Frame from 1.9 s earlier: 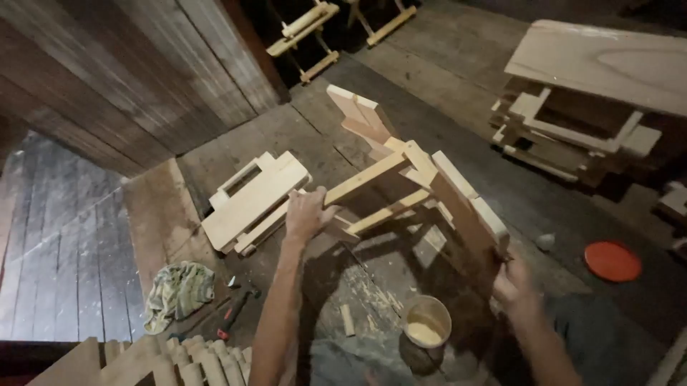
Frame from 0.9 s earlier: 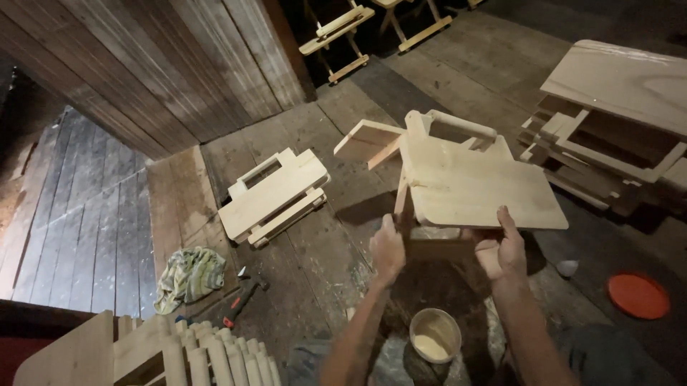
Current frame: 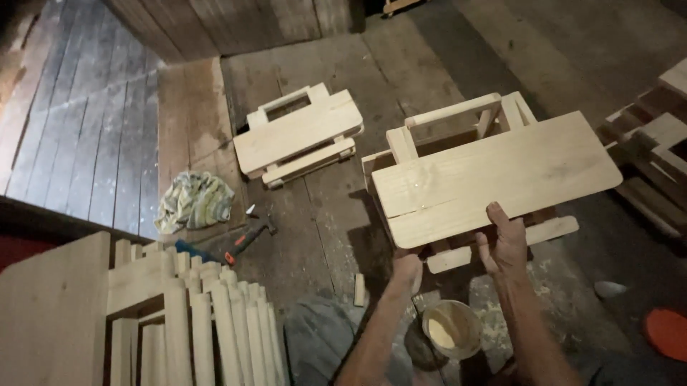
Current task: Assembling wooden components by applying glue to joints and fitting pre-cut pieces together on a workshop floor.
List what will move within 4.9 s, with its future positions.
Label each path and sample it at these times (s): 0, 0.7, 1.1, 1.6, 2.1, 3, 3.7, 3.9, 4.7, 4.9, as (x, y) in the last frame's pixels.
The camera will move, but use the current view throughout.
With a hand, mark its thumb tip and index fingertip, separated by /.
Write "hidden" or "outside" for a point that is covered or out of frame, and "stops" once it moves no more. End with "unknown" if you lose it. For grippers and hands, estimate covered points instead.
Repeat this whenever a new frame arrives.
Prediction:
wooden folding stool: (483, 180) (466, 180) (463, 166) (439, 151) (438, 162) (464, 200) (461, 204) (447, 208) (434, 224) (434, 222)
clear plastic jar of wood filler: (452, 329) (452, 329) (452, 329) (452, 329) (452, 329) (452, 329) (452, 329) (452, 329) (601, 320) (594, 300)
left hand: (419, 256)/(415, 237) (397, 241)/(398, 228) (385, 228)/(385, 210) (386, 192)/(383, 189) (390, 199)/(391, 201) (384, 237)/(382, 243) (396, 221)/(382, 220) (395, 240)/(377, 243) (400, 272)/(385, 281) (414, 278)/(392, 283)
right hand: (486, 201)/(492, 213) (473, 204)/(468, 206) (467, 194)/(463, 197) (444, 164)/(446, 167) (439, 169)/(444, 176) (467, 235)/(487, 220) (475, 243)/(490, 227) (497, 246)/(504, 237) (651, 322)/(641, 351) (635, 305)/(619, 309)

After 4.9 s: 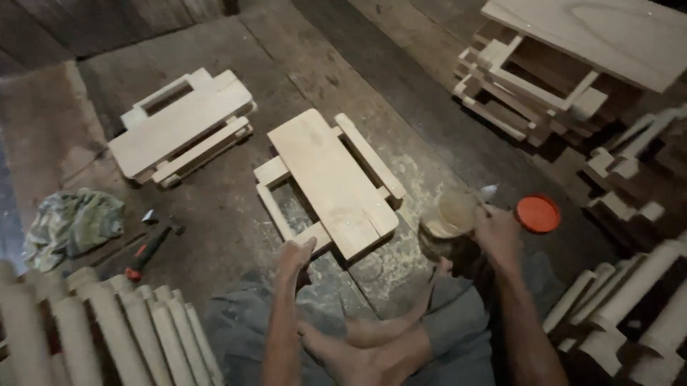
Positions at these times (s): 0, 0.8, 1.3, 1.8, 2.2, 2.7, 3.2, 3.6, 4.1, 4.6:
wooden folding stool: (330, 186) (337, 172) (339, 173) (329, 172) (329, 171) (321, 174) (317, 185) (314, 183) (330, 175) (330, 180)
left hand: (322, 242)/(306, 253) (341, 234)/(326, 212) (343, 234)/(326, 211) (341, 231)/(321, 210) (337, 235)/(319, 210) (334, 233)/(315, 212) (330, 250)/(315, 225) (322, 253)/(309, 227) (300, 238)/(302, 210) (348, 263)/(354, 266)
right hand: (479, 211)/(473, 218) (448, 207)/(453, 213) (468, 234)/(473, 230) (456, 226)/(457, 223) (434, 216)/(444, 221) (446, 218)/(455, 216) (398, 236)/(407, 242) (387, 225)/(385, 233) (369, 234)/(371, 235) (361, 242)/(362, 239)

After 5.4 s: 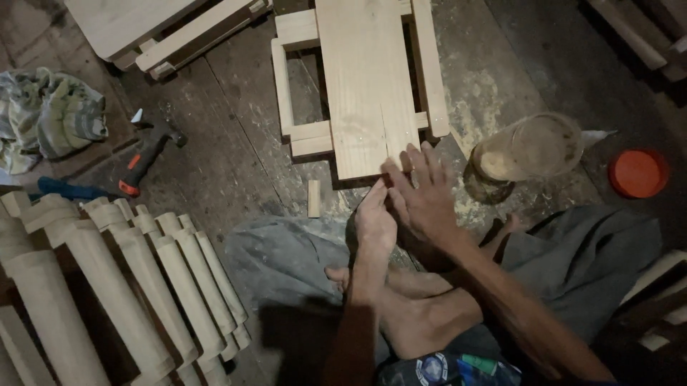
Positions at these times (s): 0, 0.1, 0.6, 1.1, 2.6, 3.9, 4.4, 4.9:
left hand: (385, 184)/(385, 170) (380, 186)/(380, 173) (365, 188)/(375, 181) (363, 182)/(382, 173) (352, 184)/(377, 179) (358, 183)/(384, 176) stops
right hand: (390, 187)/(385, 161) (388, 187)/(382, 161) (382, 196)/(382, 164) (383, 186)/(392, 153) (372, 196)/(381, 159) (379, 193)/(386, 156) stops

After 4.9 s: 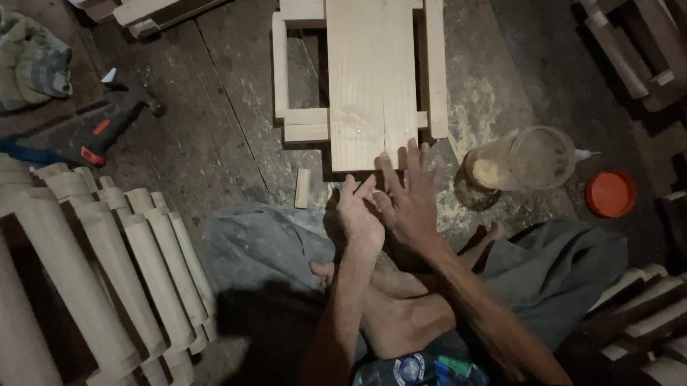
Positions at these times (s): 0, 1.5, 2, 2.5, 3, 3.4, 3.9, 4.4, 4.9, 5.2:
left hand: (346, 179)/(370, 177) (341, 180)/(367, 176) (341, 180)/(368, 175) (342, 176)/(372, 171) (339, 179)/(370, 172) (338, 178)/(366, 173) (340, 178)/(368, 168) (338, 180)/(365, 174) (340, 175)/(363, 169) (391, 181)/(366, 157)
right hand: (372, 193)/(383, 155) (362, 192)/(375, 153) (364, 190)/(381, 152) (380, 183)/(397, 149) (363, 190)/(375, 152) (358, 192)/(372, 154) (375, 182)/(396, 147) (368, 185)/(381, 148) (359, 188)/(372, 150) (416, 159)/(423, 134)

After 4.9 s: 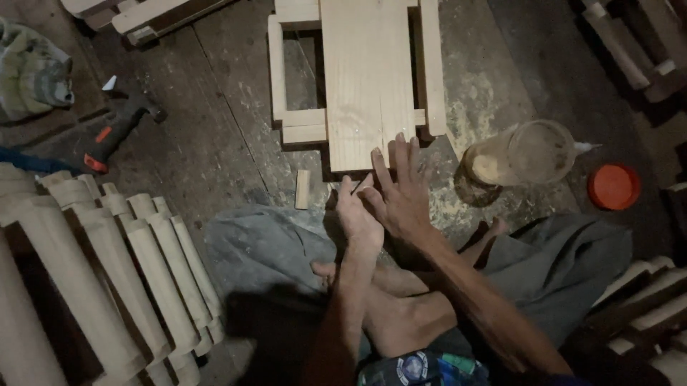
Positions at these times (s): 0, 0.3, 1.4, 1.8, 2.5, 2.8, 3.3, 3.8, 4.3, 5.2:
wooden folding stool: (363, 68) (363, 68) (363, 68) (363, 68) (363, 68) (363, 68) (363, 68) (363, 68) (367, 64) (374, 75)
left hand: (343, 176)/(367, 169) (393, 180)/(367, 157) (414, 178)/(390, 147) (409, 180)/(390, 144) (404, 174)/(372, 148) (411, 182)/(391, 149) (457, 235)/(448, 209) (478, 258)/(460, 226) (292, 133)/(272, 128) (318, 156)/(301, 158)
right hand: (362, 188)/(373, 150) (418, 157)/(425, 132) (453, 146)/(433, 130) (455, 148)/(432, 133) (452, 148)/(427, 135) (451, 148)/(428, 135) (432, 183)/(458, 161) (435, 183)/(462, 161) (527, 164)/(522, 157) (479, 164)/(488, 170)

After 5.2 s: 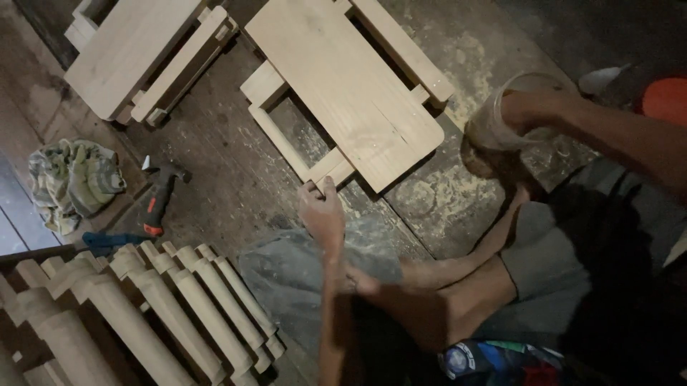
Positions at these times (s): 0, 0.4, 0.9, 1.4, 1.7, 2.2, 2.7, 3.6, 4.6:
left hand: (322, 179)/(311, 185) (347, 130)/(333, 112) (362, 93)/(346, 72) stops
right hand: (506, 121)/(519, 123) (517, 98)/(524, 87) (410, 135)/(409, 132) (405, 157)/(410, 121) (387, 169)/(391, 130) (399, 165)/(411, 119) (396, 171)/(394, 131) (397, 163)/(400, 120) (402, 160)/(408, 116)

